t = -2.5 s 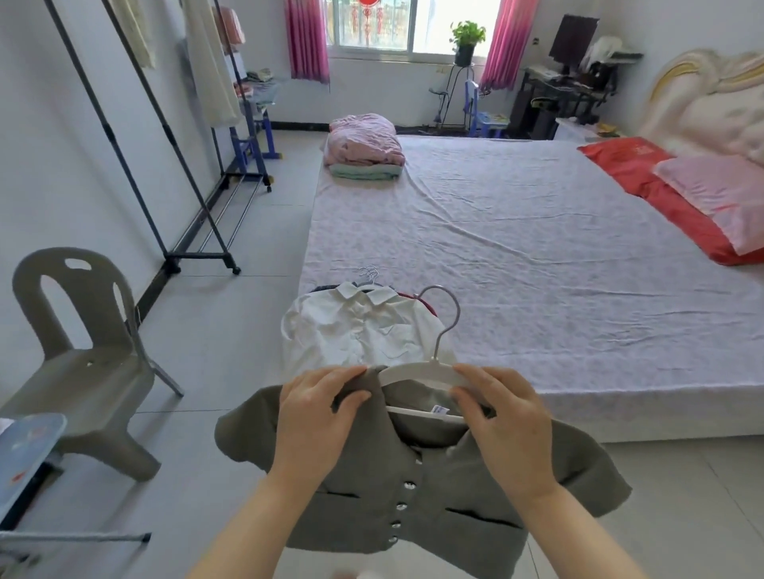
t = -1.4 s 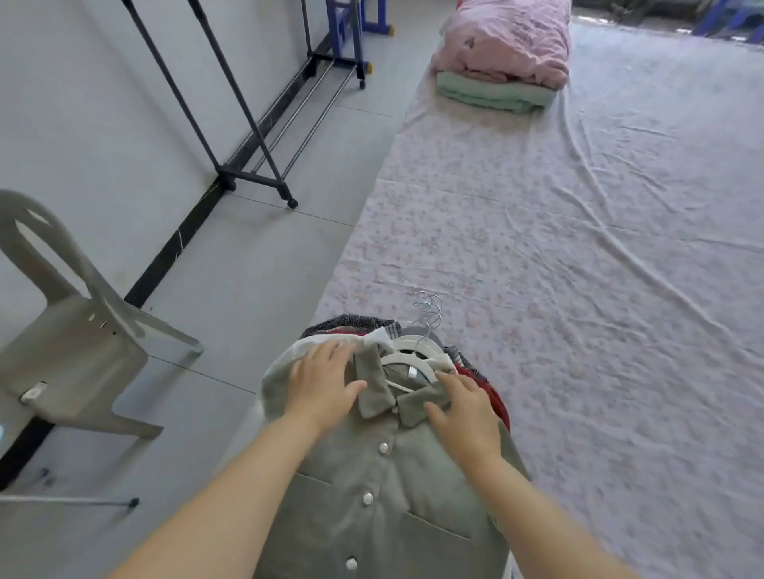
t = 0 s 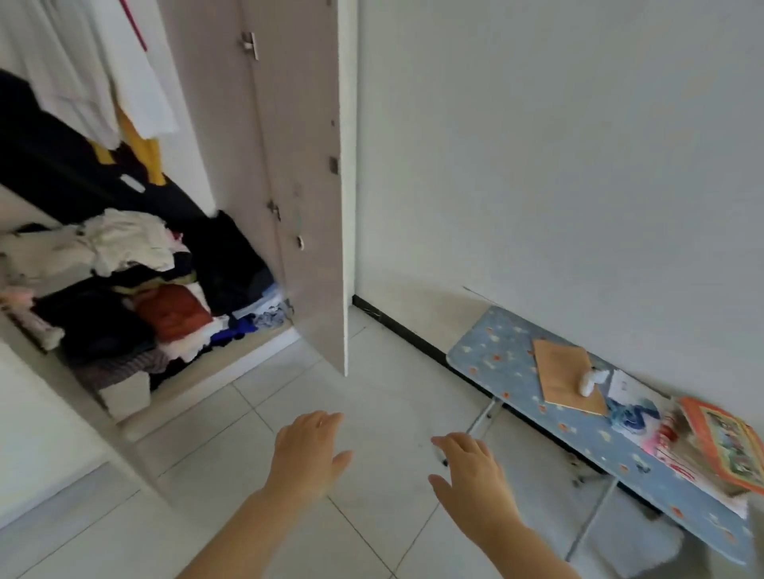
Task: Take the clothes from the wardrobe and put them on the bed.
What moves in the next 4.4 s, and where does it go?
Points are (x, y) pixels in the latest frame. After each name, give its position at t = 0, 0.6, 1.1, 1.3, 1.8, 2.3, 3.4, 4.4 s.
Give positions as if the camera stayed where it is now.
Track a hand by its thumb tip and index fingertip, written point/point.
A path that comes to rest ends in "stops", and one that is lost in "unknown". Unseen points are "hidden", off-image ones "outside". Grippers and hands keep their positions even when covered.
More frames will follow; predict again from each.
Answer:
white lettered shirt on hanger: (84, 60) (84, 60) (84, 60) (84, 60) (84, 60) outside (47, 83) (130, 257)
left hand: (353, 439)/(343, 401) (237, 281)/(219, 261) (151, 161)/(126, 140) (97, 89)/(68, 65) outside outside outside (110, 221)/(100, 240)
right hand: (426, 465)/(427, 425) (290, 284)/(283, 262) (194, 160)/(185, 139) (141, 94)/(128, 72) outside outside outside (45, 189)/(27, 189)

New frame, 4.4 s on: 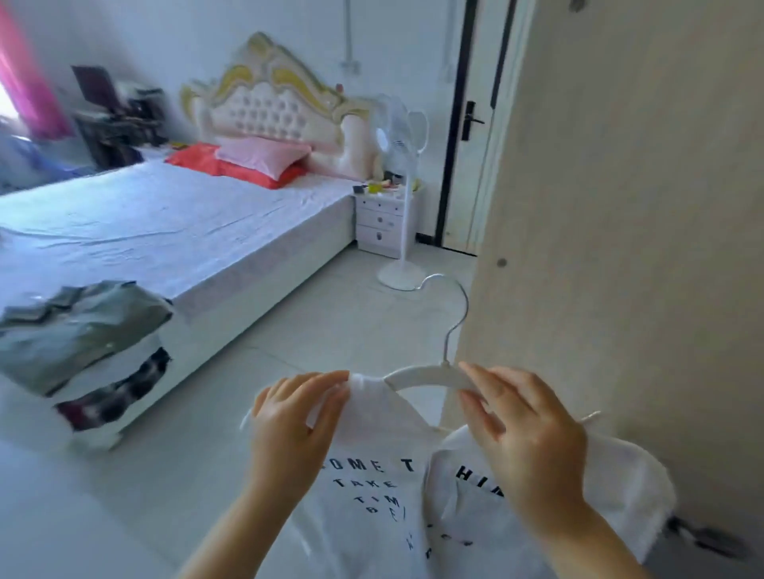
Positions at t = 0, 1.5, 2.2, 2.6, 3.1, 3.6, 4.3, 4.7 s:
white lettered shirt on hanger: (424, 507) (96, 311) (67, 312) (74, 335) (74, 329) (83, 336) stops
left hand: (340, 386)/(347, 380) outside outside outside outside (70, 242)/(81, 235) (192, 327)/(220, 324) (233, 425)/(269, 426)
right hand: (470, 382)/(469, 360) (46, 231)/(38, 221) (13, 237)/(9, 233) (20, 268)/(18, 264) (56, 259)/(61, 255) (113, 259)/(130, 252) (154, 397)/(182, 402) (174, 532)/(209, 556)

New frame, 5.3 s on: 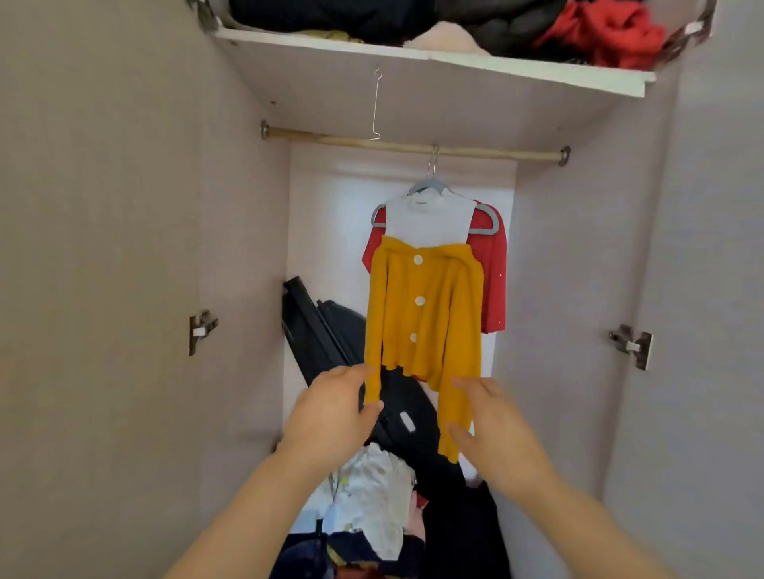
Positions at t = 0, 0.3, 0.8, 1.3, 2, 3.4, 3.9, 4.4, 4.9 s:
yellow and white knit top on hanger: (424, 293) (424, 293) (424, 275) (420, 271) (371, 299) outside hidden hidden hidden
left hand: (381, 393)/(377, 353) (399, 293)/(396, 266) (406, 216)/(402, 199) (392, 210)/(389, 192) (344, 213)/(335, 195) unknown
right hand: (443, 416)/(445, 371) (438, 306)/(441, 277) (431, 198)/(426, 183) (432, 190)/(430, 176) (374, 212)/(369, 199) outside unknown

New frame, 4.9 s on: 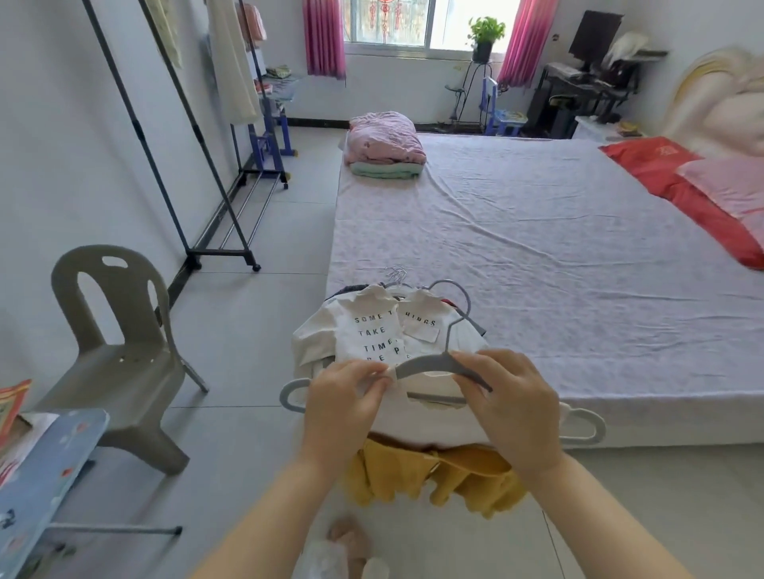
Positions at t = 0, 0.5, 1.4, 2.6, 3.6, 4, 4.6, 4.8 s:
yellow and white knit top on hanger: (430, 454) (411, 355) (403, 356) hidden hidden hidden hidden hidden
left hand: (385, 377)/(385, 367) (380, 253)/(381, 250) (382, 271)/(381, 267) outside unknown
right hand: (459, 374)/(460, 354) (424, 253)/(423, 235) (426, 282)/(424, 274) outside unknown

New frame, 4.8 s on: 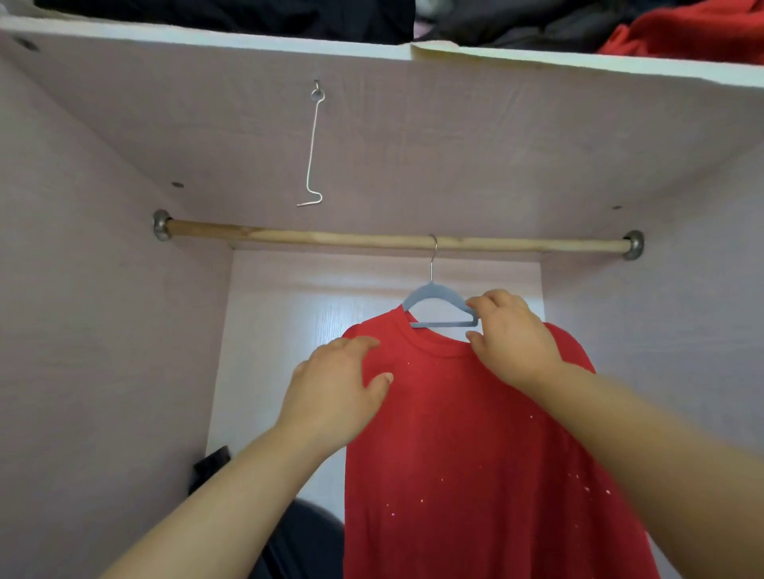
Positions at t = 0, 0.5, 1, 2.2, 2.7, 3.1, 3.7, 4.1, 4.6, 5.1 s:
red T-shirt on hanger: (472, 460) (444, 418) (360, 520) hidden hidden hidden hidden hidden hidden hidden
left hand: (388, 365)/(378, 328) (349, 355)/(347, 325) (263, 412)/(251, 375) unknown
right hand: (470, 325)/(469, 295) (453, 294)/(449, 283) (372, 385)/(359, 354) unknown

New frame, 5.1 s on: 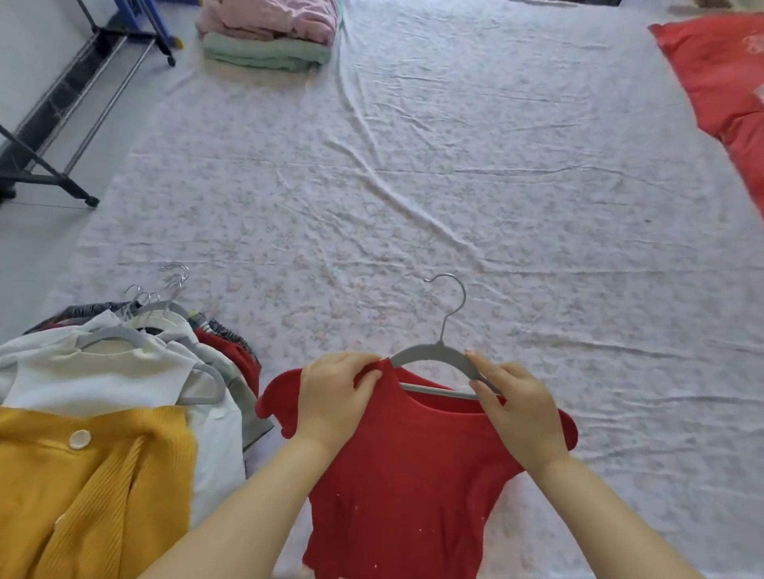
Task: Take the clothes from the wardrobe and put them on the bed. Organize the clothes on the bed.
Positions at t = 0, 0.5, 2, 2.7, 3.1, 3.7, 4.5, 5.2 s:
yellow and white knit top on hanger: (90, 478) (90, 478) (90, 478) (118, 476) (75, 485) outside outside outside
red T-shirt on hanger: (406, 478) (404, 449) (431, 398) stops
left hand: (376, 371)/(380, 359) (368, 335)/(369, 323) (60, 442)/(68, 409) (4, 400)/(18, 377) outside outside outside outside
right hand: (474, 383)/(466, 347) (434, 342)/(432, 317) (200, 410)/(203, 381) (122, 338)/(135, 328) (51, 367)/(40, 344) (82, 569)/(48, 537) unknown

